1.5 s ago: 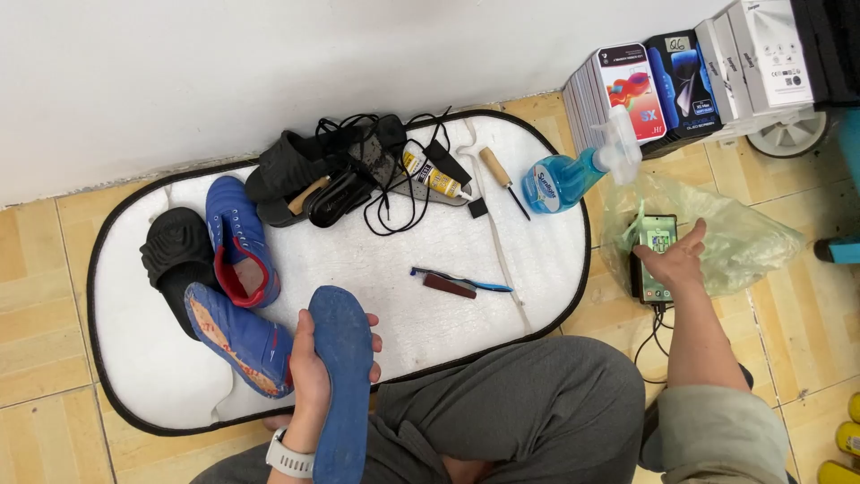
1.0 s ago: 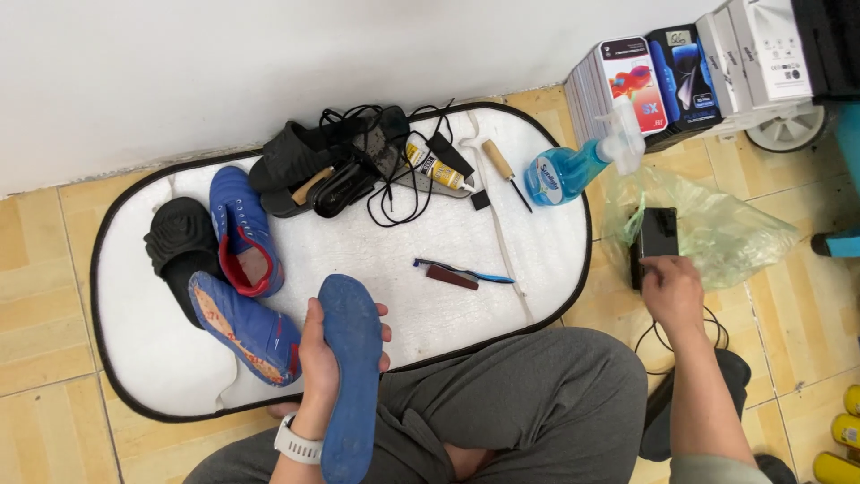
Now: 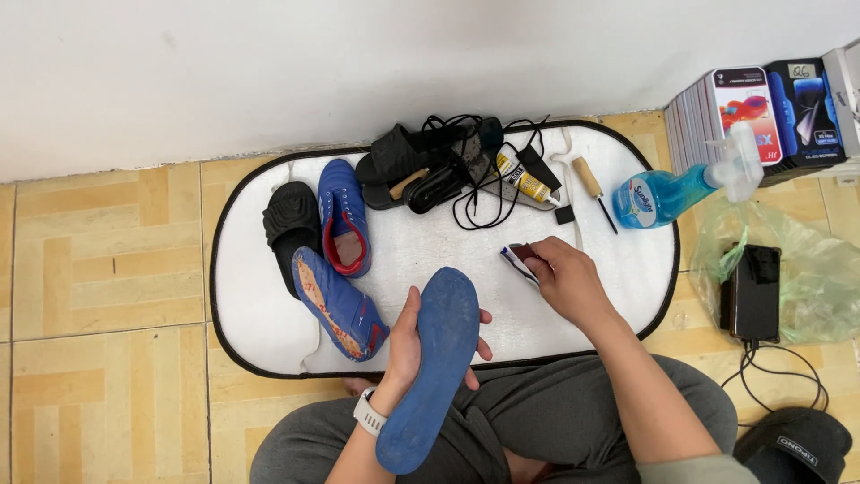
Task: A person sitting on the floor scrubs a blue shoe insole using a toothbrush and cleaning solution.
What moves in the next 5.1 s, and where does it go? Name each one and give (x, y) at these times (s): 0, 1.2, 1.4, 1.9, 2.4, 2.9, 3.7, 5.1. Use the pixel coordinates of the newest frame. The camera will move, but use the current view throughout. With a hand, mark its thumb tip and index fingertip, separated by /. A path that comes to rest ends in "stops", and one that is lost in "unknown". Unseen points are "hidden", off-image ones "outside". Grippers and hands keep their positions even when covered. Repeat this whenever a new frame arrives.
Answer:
blue shoe sole: (433, 368) (439, 385) (434, 389) (441, 383) (447, 377) (441, 372) (433, 375) (446, 380)
dark red sandpaper piece: (525, 255) (497, 273) (476, 299) (490, 281) (499, 274) (473, 334) (507, 286) (505, 288)
blue toothbrush: (527, 270) (542, 279) stops
left hand: (414, 283)/(493, 311) (448, 294)/(515, 339) (455, 297)/(487, 314) (460, 291)/(507, 290) (450, 294)/(490, 319) (435, 289)/(496, 319) (432, 289)/(488, 314) (462, 297)/(506, 326)
right hand: (528, 260)/(524, 258) (476, 314)/(472, 324) (473, 354)/(460, 354) (490, 358)/(468, 341) (495, 335)/(479, 325) (447, 383)/(458, 391) (476, 328)/(486, 335) (483, 329)/(476, 334)

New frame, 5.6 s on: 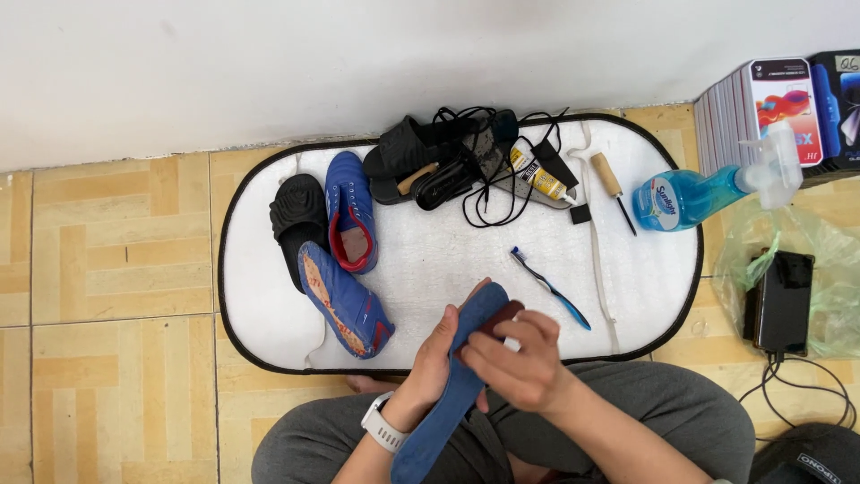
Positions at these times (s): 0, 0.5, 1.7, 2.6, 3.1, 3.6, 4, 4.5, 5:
blue shoe sole: (450, 387) (475, 373) (478, 380) (465, 383) (445, 377) (444, 380) (446, 379) (443, 374) (437, 372)
dark red sandpaper piece: (499, 321) hidden (532, 273) (506, 298) (470, 358) (503, 295) (513, 286) (497, 311) (480, 336)
left hand: (450, 307)/(486, 284) (451, 322)/(506, 321) (461, 317)/(517, 345) (450, 310)/(481, 285) (438, 303)/(460, 305) (441, 297)/(470, 305) (444, 297)/(491, 328) (442, 291)/(484, 316) (434, 316)/(434, 291)
right hand: (474, 407)/(467, 352) (510, 290)/(499, 298) (494, 290)/(494, 297) (483, 331)/(473, 333) (448, 409)/(458, 412) (472, 341)/(475, 347) (473, 319)/(482, 328) (469, 376)/(474, 361) (447, 385)/(461, 394)

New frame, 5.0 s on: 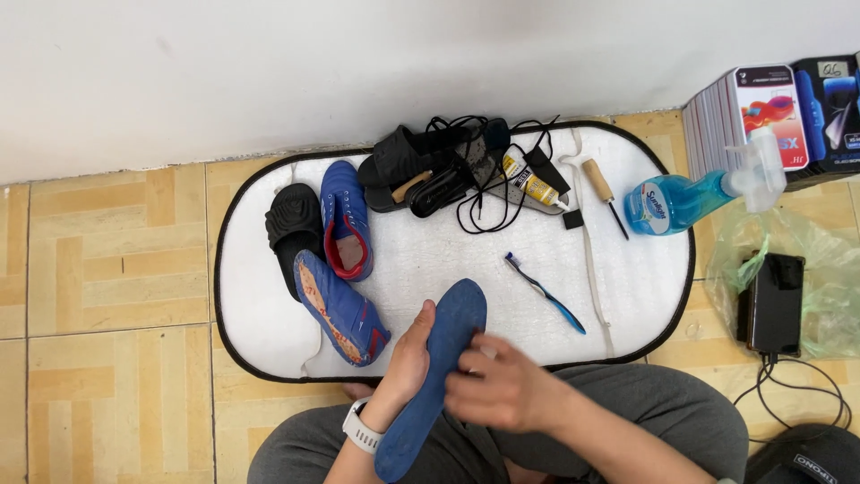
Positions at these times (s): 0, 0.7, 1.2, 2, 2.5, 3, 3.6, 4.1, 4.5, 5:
blue shoe sole: (434, 380) (434, 379) (444, 379) (446, 381) (446, 389) (451, 391) (454, 352) (407, 298) (453, 355) (453, 351)
dark red sandpaper piece: (474, 344) hidden hidden (484, 327) (495, 302) (505, 306) (528, 311) (469, 389) (504, 289) (499, 292)
left hand: (430, 324)/(430, 299) (428, 308)/(437, 299) (435, 298)/(486, 312) (442, 301)/(467, 304) (450, 306)/(485, 290) (452, 309)/(481, 312) (417, 299)/(486, 299) (369, 302)/(430, 285) (440, 323)/(484, 305) (440, 323)/(488, 303)
right hand: (442, 393)/(456, 403) (455, 378)/(463, 384) (483, 318)/(471, 324) (465, 394)/(460, 369) (473, 352)/(466, 351) (471, 387)/(465, 344) (508, 296)/(507, 294) (454, 371)/(453, 374) (511, 294)/(487, 315) (523, 266)/(499, 286)

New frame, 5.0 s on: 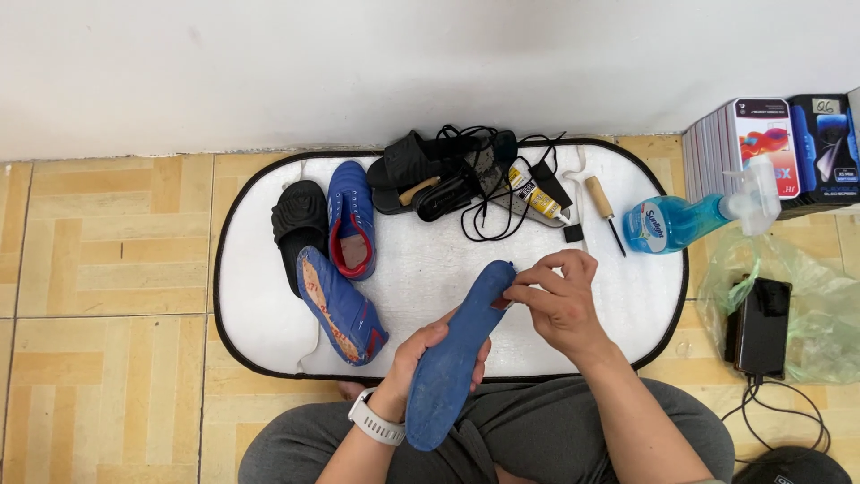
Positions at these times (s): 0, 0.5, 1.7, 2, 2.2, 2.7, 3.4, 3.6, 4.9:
blue shoe sole: (457, 354) (455, 360) (464, 370) (466, 371) (466, 373) (469, 374) (460, 374) (459, 376) (454, 370)
dark red sandpaper piece: (504, 298) (494, 327) (514, 296) (509, 303) (479, 341) (503, 303) (465, 377) (496, 326) (482, 346)
left hand: (447, 325)/(492, 308) (450, 327)/(491, 304) (458, 324)/(504, 310) stops
right hand: (529, 275)/(505, 292) (477, 340)/(477, 363) (521, 279)/(510, 295) (506, 301)/(502, 307) (486, 346)/(478, 341) (523, 288)/(507, 300) (476, 362)/(479, 365) (503, 313)/(499, 321) (466, 375)/(463, 378)

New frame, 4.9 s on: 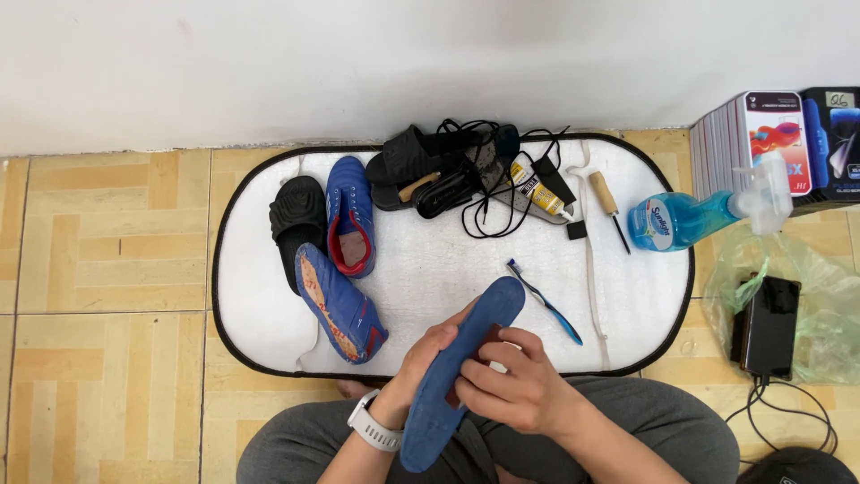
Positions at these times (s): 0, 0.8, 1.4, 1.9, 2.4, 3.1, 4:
dark red sandpaper piece: (481, 350) (493, 326) (475, 359) (491, 330) (480, 335) (477, 347) (469, 357)
left hand: (461, 324)/(500, 296) (462, 330)/(509, 312) (458, 327)/(496, 298) (457, 328)/(495, 296) (461, 324)/(498, 294) (465, 326)/(497, 298) (450, 322)/(492, 293)
right hand: (464, 380)/(462, 382) (502, 322)/(497, 319) (464, 375)/(465, 378) (500, 318)/(496, 326) (507, 321)/(486, 329) (468, 377)/(466, 358) (452, 386)/(457, 396)

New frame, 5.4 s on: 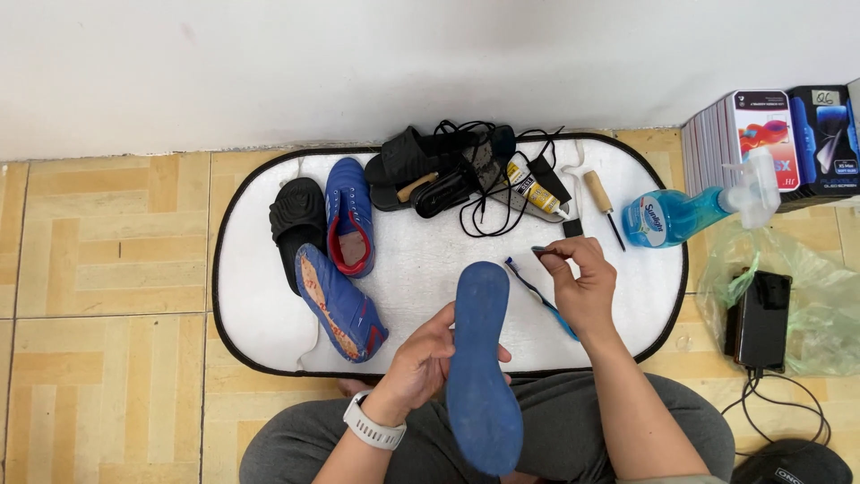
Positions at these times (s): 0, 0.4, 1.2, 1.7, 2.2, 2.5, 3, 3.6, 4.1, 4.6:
blue shoe sole: (481, 367) (460, 359) (449, 364) (432, 354) (439, 363) (436, 361) (432, 363) (433, 365) (444, 364) (449, 362)
dark red sandpaper piece: (544, 251) (488, 329) (469, 343) (514, 276) (492, 312) (468, 345) (519, 281) (474, 347) (492, 315) (461, 361)
left hand: (462, 342)/(490, 303) (468, 305)/(473, 331) (467, 306)/(483, 322) (429, 295)/(469, 332) (455, 317)/(477, 329) (452, 312)/(482, 344) (453, 317)/(476, 368) (460, 316)/(479, 353) (455, 312)/(488, 332) (451, 309)/(475, 337)
right hand: (549, 253)/(544, 253) (475, 328)/(490, 321) (485, 336)/(478, 337) (522, 273)/(517, 276) (499, 297)/(485, 314) (474, 322)/(474, 333) (521, 271)/(509, 288) (460, 354)/(468, 357) (474, 332)/(475, 338) (470, 355)/(463, 356)

